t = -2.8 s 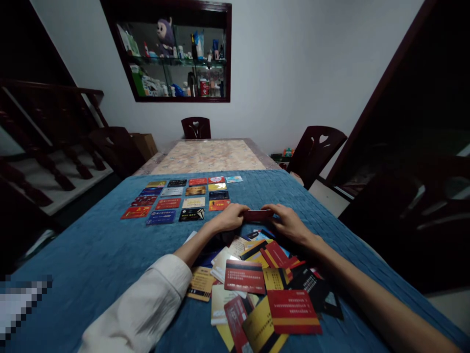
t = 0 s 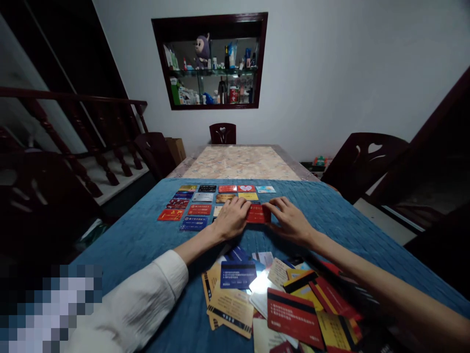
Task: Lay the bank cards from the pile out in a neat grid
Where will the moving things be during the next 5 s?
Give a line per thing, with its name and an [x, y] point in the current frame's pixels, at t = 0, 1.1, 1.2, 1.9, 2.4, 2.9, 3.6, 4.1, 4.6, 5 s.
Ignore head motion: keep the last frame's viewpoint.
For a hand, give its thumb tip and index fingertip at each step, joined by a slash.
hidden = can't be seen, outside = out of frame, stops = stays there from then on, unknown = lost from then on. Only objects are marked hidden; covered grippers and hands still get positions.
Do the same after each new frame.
red bank card: [258, 214] [226, 187] [226, 187] [228, 187] [228, 187] [230, 190] stops
red bank card with gold stripe: outside outside outside outside outside outside outside outside [330, 317] [309, 297]
left hand: [246, 218]/[252, 208] [220, 191]/[223, 187] [221, 191]/[223, 187] [221, 193]/[224, 192] [221, 193]/[224, 191] [231, 196]/[234, 193] [280, 245]/[285, 243] outside [313, 329]/[326, 315] [299, 298]/[308, 295]
right hand: [268, 220]/[261, 206] [235, 190]/[233, 188] [235, 190]/[233, 187] [235, 192]/[233, 191] [236, 191]/[234, 187] [248, 192]/[247, 193] [279, 217]/[278, 219] [294, 234]/[291, 236] [298, 242]/[293, 243] [318, 297]/[310, 279]

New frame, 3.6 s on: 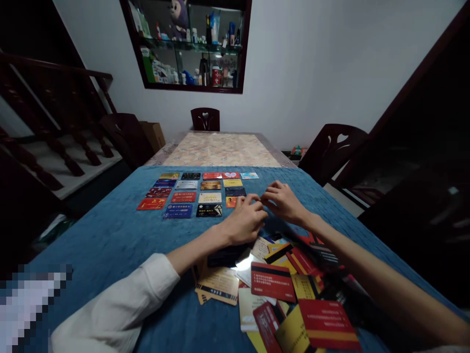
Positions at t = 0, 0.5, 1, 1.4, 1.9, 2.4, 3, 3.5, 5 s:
red bank card with gold stripe: [328, 325] [332, 323] [303, 280] [287, 267] [280, 258] [275, 247] [270, 235] [265, 227] [264, 221]
left hand: [262, 225]/[267, 223] [311, 324]/[329, 310] [288, 290]/[299, 278] [278, 268]/[286, 264] [281, 271]/[272, 256] [273, 257]/[263, 248] [264, 233]/[256, 244] [249, 227]/[260, 228] [252, 219]/[257, 219]
right hand: [262, 200]/[260, 203] [274, 214]/[272, 217] [278, 221]/[273, 222] [294, 265]/[287, 251] [294, 267]/[281, 249] [280, 257]/[277, 244] [280, 235]/[272, 235] [283, 227]/[272, 223] [276, 225]/[269, 215]

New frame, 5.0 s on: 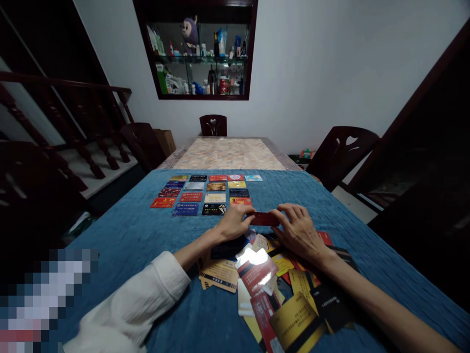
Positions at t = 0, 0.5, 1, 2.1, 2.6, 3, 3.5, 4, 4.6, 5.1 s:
red bank card with gold stripe: [264, 219] [266, 217] [263, 215] [231, 187] [220, 178] stops
left hand: [253, 217]/[258, 217] [252, 219]/[260, 214] [250, 220]/[258, 208] [224, 194]/[227, 184] [214, 184]/[216, 179] [211, 182]/[215, 178] [211, 184]/[214, 180] [210, 184]/[214, 181] [211, 183]/[216, 179] [224, 196]/[231, 191]
right hand: [275, 223]/[269, 213] [277, 221]/[273, 210] [274, 219]/[271, 208] [242, 192]/[237, 181] [230, 182]/[228, 177] [226, 180]/[225, 177] [225, 181]/[224, 180] [224, 181]/[225, 181] [230, 181]/[228, 179] [245, 191]/[242, 188]

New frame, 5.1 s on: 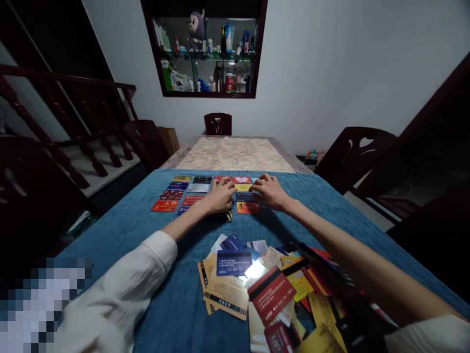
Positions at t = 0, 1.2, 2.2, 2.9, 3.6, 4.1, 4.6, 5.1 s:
blue bank card: hidden [314, 253] [313, 250] [296, 233] [288, 244] [289, 245] [289, 242] [288, 239]
left hand: [231, 201]/[238, 195] [288, 244]/[293, 242] [300, 248]/[301, 248] [284, 226]/[288, 226] [275, 236]/[279, 241] [271, 246]/[278, 251] [271, 242]/[275, 245] [272, 238]/[272, 240]
right hand: [253, 195]/[250, 192] [335, 245]/[326, 240] [316, 246]/[312, 246] [305, 233]/[300, 235] [300, 248]/[298, 241] [299, 258]/[290, 239] [298, 253]/[291, 235] [296, 247]/[289, 229]

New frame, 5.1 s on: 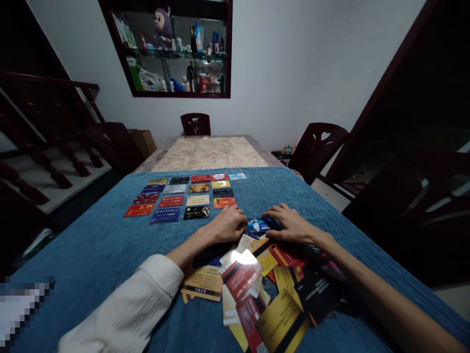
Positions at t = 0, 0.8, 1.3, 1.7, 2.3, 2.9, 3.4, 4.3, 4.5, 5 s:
blue bank card: [258, 227] [260, 223] [258, 224] [259, 224] [267, 209] [258, 207] [255, 211] stops
left hand: [245, 227]/[246, 229] [248, 226]/[251, 225] [249, 227]/[252, 225] [250, 227]/[251, 225] [250, 218]/[252, 214] [248, 209]/[251, 208] [242, 213]/[245, 212] [242, 213]/[246, 199] [242, 214]/[246, 200] [245, 218]/[249, 202]
right hand: [266, 233]/[261, 218] [270, 221]/[265, 215] [263, 220]/[267, 217] [263, 222]/[266, 219] [270, 201]/[265, 201] [251, 205]/[250, 204] [262, 216]/[257, 203] stops

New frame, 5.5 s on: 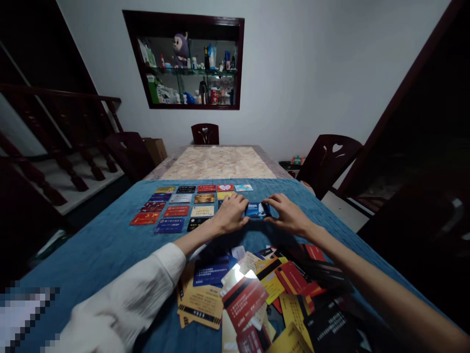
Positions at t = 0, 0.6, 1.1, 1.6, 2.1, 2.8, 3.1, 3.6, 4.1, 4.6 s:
blue bank card: [257, 210] [249, 195] stops
black bank card: [328, 331] [328, 331] [328, 331] [328, 331] [328, 331] [328, 331] [328, 331] [334, 324] [298, 279] [291, 265]
left hand: [248, 218]/[249, 209] [242, 201]/[241, 196] [241, 199]/[239, 198] [241, 198]/[240, 197] [240, 198]/[241, 199] [255, 220]/[259, 220] [282, 253]/[281, 250] [341, 351]/[322, 294] [299, 290]/[292, 267] [282, 269]/[277, 264]
right hand: [266, 218]/[259, 204] [257, 201]/[252, 193] [255, 200]/[251, 193] [253, 199]/[250, 194] [254, 199]/[251, 194] [268, 210]/[262, 207] [285, 227]/[277, 226] [297, 245]/[291, 243] [297, 258]/[292, 256] [299, 277]/[286, 254]

